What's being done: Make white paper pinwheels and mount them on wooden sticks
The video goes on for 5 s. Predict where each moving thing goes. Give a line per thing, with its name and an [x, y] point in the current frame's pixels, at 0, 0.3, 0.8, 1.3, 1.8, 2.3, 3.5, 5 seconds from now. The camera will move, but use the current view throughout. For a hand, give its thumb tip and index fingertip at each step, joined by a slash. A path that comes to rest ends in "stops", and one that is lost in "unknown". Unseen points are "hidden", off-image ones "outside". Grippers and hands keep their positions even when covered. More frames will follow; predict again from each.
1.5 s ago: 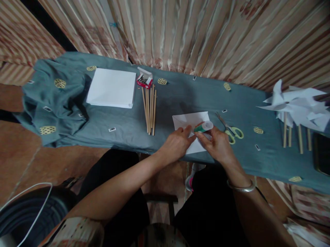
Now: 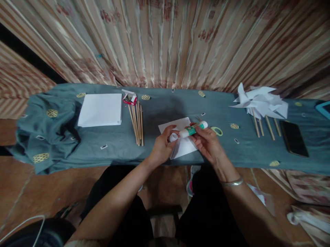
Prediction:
green and white glue stick: [193, 129] [189, 131] [186, 133] [181, 135] [161, 128] [128, 128] [124, 124] [124, 124]
white glue stick cap: [173, 137] [174, 137] [175, 137] hidden hidden hidden [115, 129] [115, 129]
left hand: [176, 141]/[177, 127] [175, 143]/[177, 126] [174, 143]/[180, 127] [169, 143]/[177, 134] [155, 138]/[156, 128] [124, 134]/[125, 126] [179, 153]/[180, 152] [181, 149]/[181, 149]
right hand: [196, 127]/[192, 127] [191, 131]/[191, 129] [186, 134]/[188, 132] [179, 135]/[179, 134] [178, 133]/[177, 130] [182, 159]/[181, 148] [187, 158]/[186, 147] [191, 150]/[188, 149]

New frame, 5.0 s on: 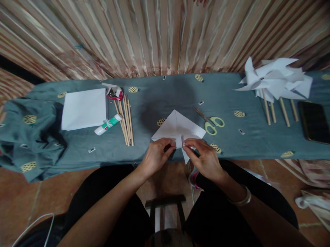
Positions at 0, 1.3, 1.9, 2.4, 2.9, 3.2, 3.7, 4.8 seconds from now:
white paper pinwheel sheet: [178, 132] [179, 132] [178, 132] [178, 131] [178, 131] [178, 131] [178, 133] [170, 134]
left hand: [174, 147]/[175, 147] [174, 147]/[180, 145] [174, 147]/[180, 145] [174, 148]/[180, 144] [174, 150]/[179, 146] [174, 150]/[179, 145] [174, 150]/[179, 146] [174, 157]/[176, 150]
right hand: [185, 147]/[182, 146] [186, 148]/[176, 139] [184, 147]/[174, 136] [183, 145]/[172, 135] [185, 142]/[175, 136] [183, 140]/[174, 136] [187, 140]/[176, 134] [193, 139]/[187, 131]

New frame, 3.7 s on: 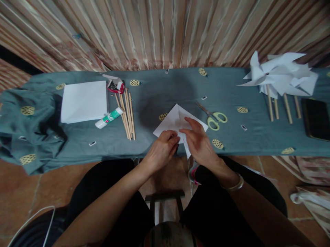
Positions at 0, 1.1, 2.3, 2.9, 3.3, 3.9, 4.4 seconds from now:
white paper pinwheel sheet: [180, 128] [172, 128] stops
left hand: [176, 145]/[181, 141] [176, 152]/[177, 145] [156, 130]/[158, 118] [160, 128]/[161, 118] [161, 128]/[160, 116] [162, 129]/[161, 117] [168, 138]/[168, 130]
right hand: [189, 134]/[179, 129] [195, 134]/[189, 126] [190, 141]/[181, 135] [176, 144]/[163, 135] [176, 143]/[164, 135] [177, 142]/[165, 133] [194, 131]/[186, 121]

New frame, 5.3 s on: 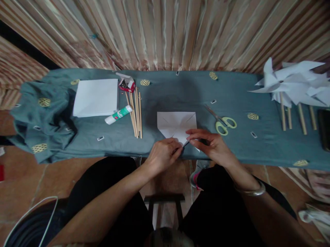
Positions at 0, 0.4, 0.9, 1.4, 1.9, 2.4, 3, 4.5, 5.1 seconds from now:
white paper pinwheel sheet: [178, 129] [177, 128] [177, 128] [177, 128] [177, 128] [177, 128] [177, 128] [174, 135] [168, 135]
left hand: [180, 149]/[181, 150] [179, 151]/[184, 142] [177, 151]/[183, 145] [177, 151]/[182, 144] [177, 151]/[182, 145] [176, 150]/[182, 144] [176, 151]/[182, 146] [151, 137]/[160, 121] [175, 158]/[172, 152]
right hand: [191, 142]/[188, 140] [185, 138]/[183, 138] [183, 136]/[182, 135] [184, 138]/[179, 136] [183, 138]/[176, 136] [183, 138]/[173, 133] [180, 140]/[169, 133] [195, 134]/[193, 127] [194, 140]/[185, 135]

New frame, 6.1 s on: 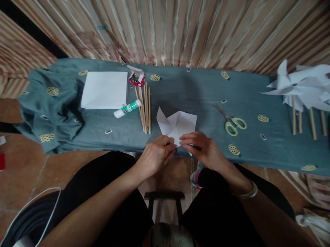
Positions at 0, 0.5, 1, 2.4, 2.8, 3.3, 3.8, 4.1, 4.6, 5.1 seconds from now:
left hand: [174, 150]/[177, 149] [172, 147]/[176, 145] [171, 144]/[175, 142] stops
right hand: [183, 146]/[180, 146] [179, 138]/[178, 136] [180, 139]/[175, 137] [182, 138]/[172, 131] [181, 139]/[171, 133] [182, 138]/[171, 133] [181, 137]/[171, 131] [180, 139]/[170, 132] [180, 138]/[171, 131] [181, 136]/[168, 128]

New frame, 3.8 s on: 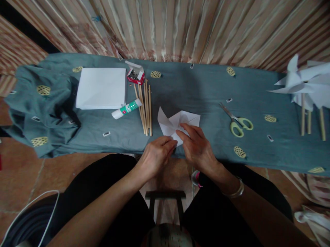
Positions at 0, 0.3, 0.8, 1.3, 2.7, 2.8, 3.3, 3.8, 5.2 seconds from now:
white paper pinwheel sheet: [178, 128] [177, 128] [177, 128] [177, 128] [183, 131] [185, 131] [191, 137] [209, 126] [204, 126]
left hand: [175, 146]/[177, 146] [174, 146]/[177, 146] [174, 145]/[177, 146] [174, 145]/[177, 145] [172, 146]/[178, 137] [173, 143]/[178, 135] [173, 137]/[184, 128] [180, 133]/[189, 122] [198, 136]/[197, 138]
right hand: [185, 140]/[174, 133] [184, 141]/[173, 134] [183, 140]/[173, 132] [184, 138]/[170, 130] [197, 121]/[194, 110] [201, 124]/[199, 113] [214, 143]/[209, 133] [224, 137]/[221, 129] [215, 148]/[208, 139]

